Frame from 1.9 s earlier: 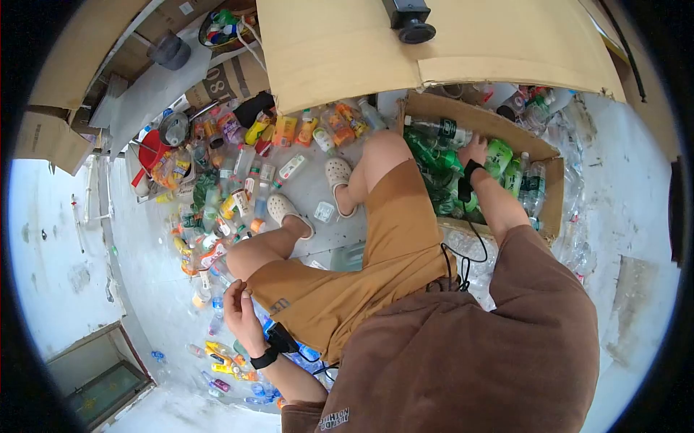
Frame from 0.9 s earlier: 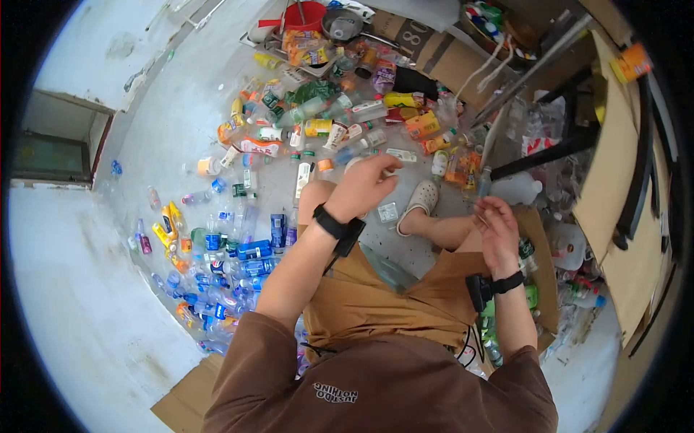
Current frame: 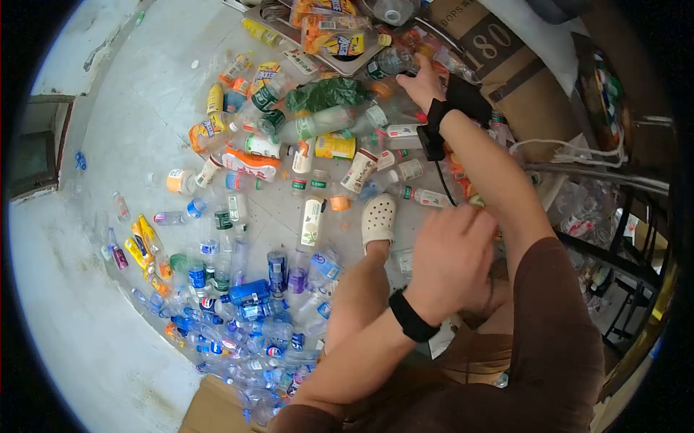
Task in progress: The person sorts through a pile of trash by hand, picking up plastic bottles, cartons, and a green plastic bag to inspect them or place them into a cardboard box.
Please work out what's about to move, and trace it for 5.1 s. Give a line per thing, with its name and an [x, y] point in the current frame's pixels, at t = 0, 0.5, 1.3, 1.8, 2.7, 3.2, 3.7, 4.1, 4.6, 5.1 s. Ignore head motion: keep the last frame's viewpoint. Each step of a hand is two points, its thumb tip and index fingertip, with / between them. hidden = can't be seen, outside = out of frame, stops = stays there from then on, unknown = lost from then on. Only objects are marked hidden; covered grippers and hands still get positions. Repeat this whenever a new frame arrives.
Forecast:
large clear bottle with dark green label: [388, 64] [398, 68] [531, 353] [520, 361] [500, 322] [508, 325] hidden hidden hidden hidden
left hand: [477, 236]/[492, 216] [482, 237]/[494, 212] [505, 321]/[517, 311] [311, 402]/[314, 395] [342, 406]/[343, 399] [350, 400]/[352, 393] [459, 368]/[468, 351] [495, 278]/[501, 260] [508, 279]/[512, 263] [503, 267]/[504, 245]
right hand: [399, 76]/[419, 52] [401, 76]/[417, 55] [548, 395]/[552, 374] [516, 393]/[512, 384] [505, 346]/[496, 343] [503, 340]/[497, 354] [549, 351]/[542, 349] [509, 256]/[504, 254] [510, 188]/[512, 189] [510, 178]/[505, 180]

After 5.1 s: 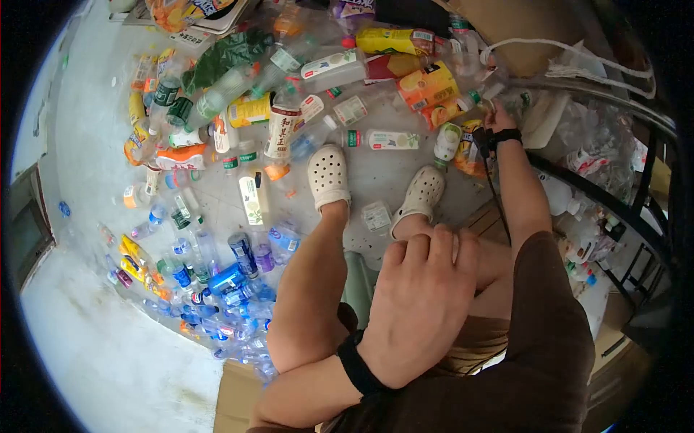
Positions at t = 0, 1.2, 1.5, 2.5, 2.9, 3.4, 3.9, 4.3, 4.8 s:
small clear bottle with pale green label: [517, 106] [545, 366] [506, 341] hidden hidden hidden hidden hidden hidden
square clear tea bottle with white label and green neck band: hidden hidden hidden hidden hidden [494, 94] [494, 94] [488, 91] [499, 157]
left hand: [458, 272]/[459, 237] [393, 425]/[398, 414] outside/[318, 427] [375, 420]/[379, 413] [458, 339]/[474, 314] [437, 289]/[445, 260] [459, 292]/[464, 272] [459, 288]/[461, 269] [452, 298]/[453, 267]
right hand: [493, 98]/[487, 101] [531, 371]/[530, 361] [495, 350]/[503, 342] [512, 337]/[518, 327] [513, 353]/[512, 339] [465, 157]/[468, 155] [460, 99]/[468, 89] [467, 106]/[479, 92] [520, 226]/[528, 209]

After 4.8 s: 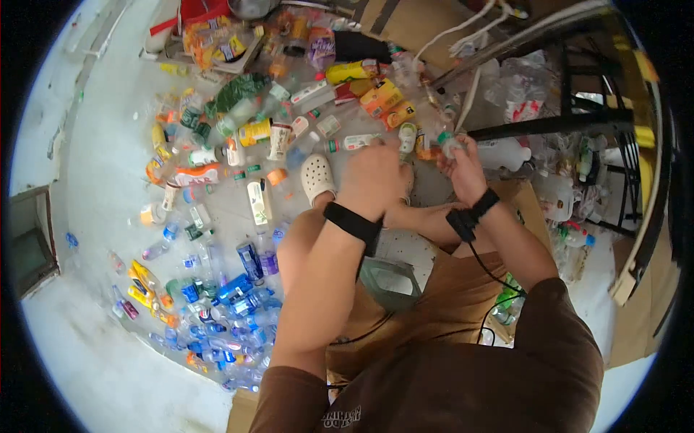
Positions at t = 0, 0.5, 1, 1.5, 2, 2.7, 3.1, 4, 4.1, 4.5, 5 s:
square clear tea bottle with white label and green neck band: [434, 121] [452, 264] [440, 342] [448, 343] [533, 275] [521, 247] stops
crumpled dark green plastic bottle: [239, 92] [239, 92] [239, 92] [239, 92] [239, 92] [239, 92] [239, 92] [239, 92] [239, 92] [236, 88] [267, 134]
left hand: [402, 171]/[393, 150] [449, 294]/[450, 246] [399, 376]/[440, 389] [420, 365]/[424, 339] [368, 343]/[361, 319] [348, 353]/[347, 334] [267, 333]/[258, 317] [230, 158]/[221, 143] [224, 139]/[213, 121] [220, 107]/[210, 100] [236, 170]/[228, 157]
right hand: [454, 146]/[459, 137] [492, 319]/[499, 308] [495, 349]/[500, 323] [486, 349]/[492, 327] [533, 299]/[529, 295] [506, 254]/[506, 257] [530, 261]/[529, 251] [369, 148]/[362, 145] [365, 144]/[357, 139] [359, 145]/[352, 143] [348, 143]/[346, 133]

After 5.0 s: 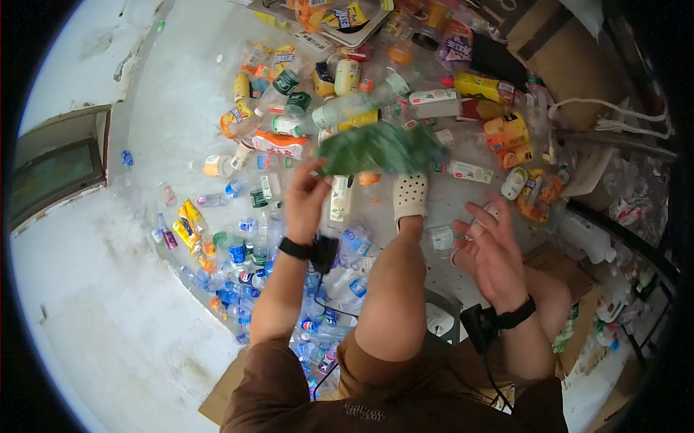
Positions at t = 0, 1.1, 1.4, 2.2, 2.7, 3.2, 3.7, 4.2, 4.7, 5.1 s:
crumpled dark green plastic bottle: [380, 150] [437, 175] [444, 175] [554, 375] [523, 348] [528, 353] [536, 351] stops
large ribbed clear bottle with pale green label: [343, 109] [334, 100] [321, 146] [311, 303] [325, 312] [315, 363] outside [551, 381] [544, 364] [549, 363]
left hand: [329, 181]/[323, 161] [311, 137]/[305, 135] [295, 198]/[293, 194] [264, 344]/[265, 331] [266, 353]/[267, 339] [265, 388]/[262, 375] outside outside/[458, 432] [351, 422]/[350, 404] [327, 392]/[325, 379]
right hand: [479, 225]/[479, 202] [494, 219]/[496, 203] [502, 237]/[507, 218] [538, 417]/[545, 411] [521, 388]/[528, 383] [528, 387]/[531, 386] outside [533, 408]/[535, 399] [539, 376]/[535, 372] [548, 372]/[544, 366]

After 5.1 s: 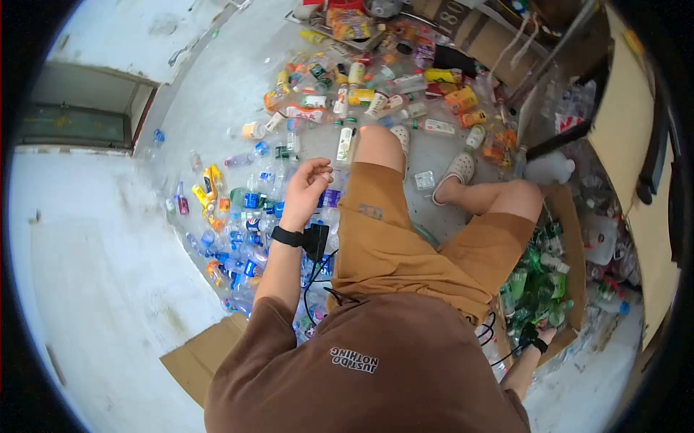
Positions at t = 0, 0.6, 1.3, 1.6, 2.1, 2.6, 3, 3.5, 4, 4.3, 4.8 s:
clear water bottle with dark green label: [325, 82] [325, 82] [325, 82] [324, 82] [329, 98] [382, 115] [423, 132] [422, 140] [421, 122] [456, 133] [557, 235]
clear water bottle with dark green label and white cap: [318, 73] [318, 73] [318, 73] [318, 73] [318, 73] [318, 73] [318, 73] [319, 78] [309, 103] [311, 148] [342, 121]
left hand: [326, 176]/[328, 163] [322, 179]/[323, 174] [327, 115]/[318, 112] [324, 80]/[311, 87] [324, 103]/[323, 106] [360, 115]/[367, 102] [317, 96]/[308, 85] [304, 92]/[299, 86] [303, 132]/[300, 131] [303, 186]/[300, 182] [310, 165]/[308, 152]
right hand: [556, 321]/[549, 315] [491, 178]/[486, 173] [432, 160]/[428, 159] [433, 162]/[430, 163] [422, 141]/[419, 141] [419, 113]/[420, 112] [446, 130]/[447, 130] [444, 141]/[445, 141] [452, 136]/[453, 134] [496, 160]/[496, 157] [563, 281]/[562, 274]

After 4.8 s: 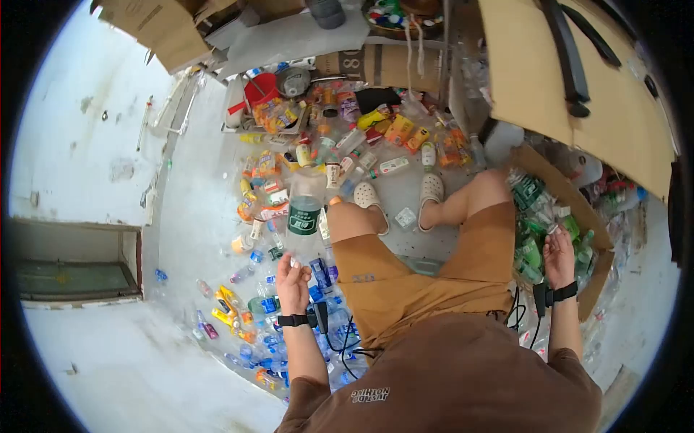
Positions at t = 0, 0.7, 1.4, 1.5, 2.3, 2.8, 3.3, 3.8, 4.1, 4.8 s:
clear water bottle with dark green label: [531, 197] [586, 267] [591, 266] [591, 266] [591, 266] [591, 266] hidden hidden hidden hidden
clear water bottle with dark green label and white cap: [304, 214] [383, 193] [452, 231] [505, 248] [599, 273] [589, 295] hidden hidden hidden hidden
left hand: [297, 263]/[290, 253] [359, 250]/[352, 231] [409, 244]/[405, 222] [431, 242]/[428, 220] [426, 238]/[420, 216] [424, 241]/[420, 221] [342, 243]/[337, 224] [312, 270]/[309, 261] [327, 249]/[324, 242] [345, 193]/[339, 183]
right hand: [559, 231]/[557, 224] [579, 287]/[576, 288] [548, 262]/[544, 240] [540, 278]/[542, 242] [591, 298]/[586, 294] [585, 307]/[575, 308] [567, 251]/[566, 245] [461, 195]/[455, 190] [429, 199]/[425, 199] [419, 196]/[418, 197]

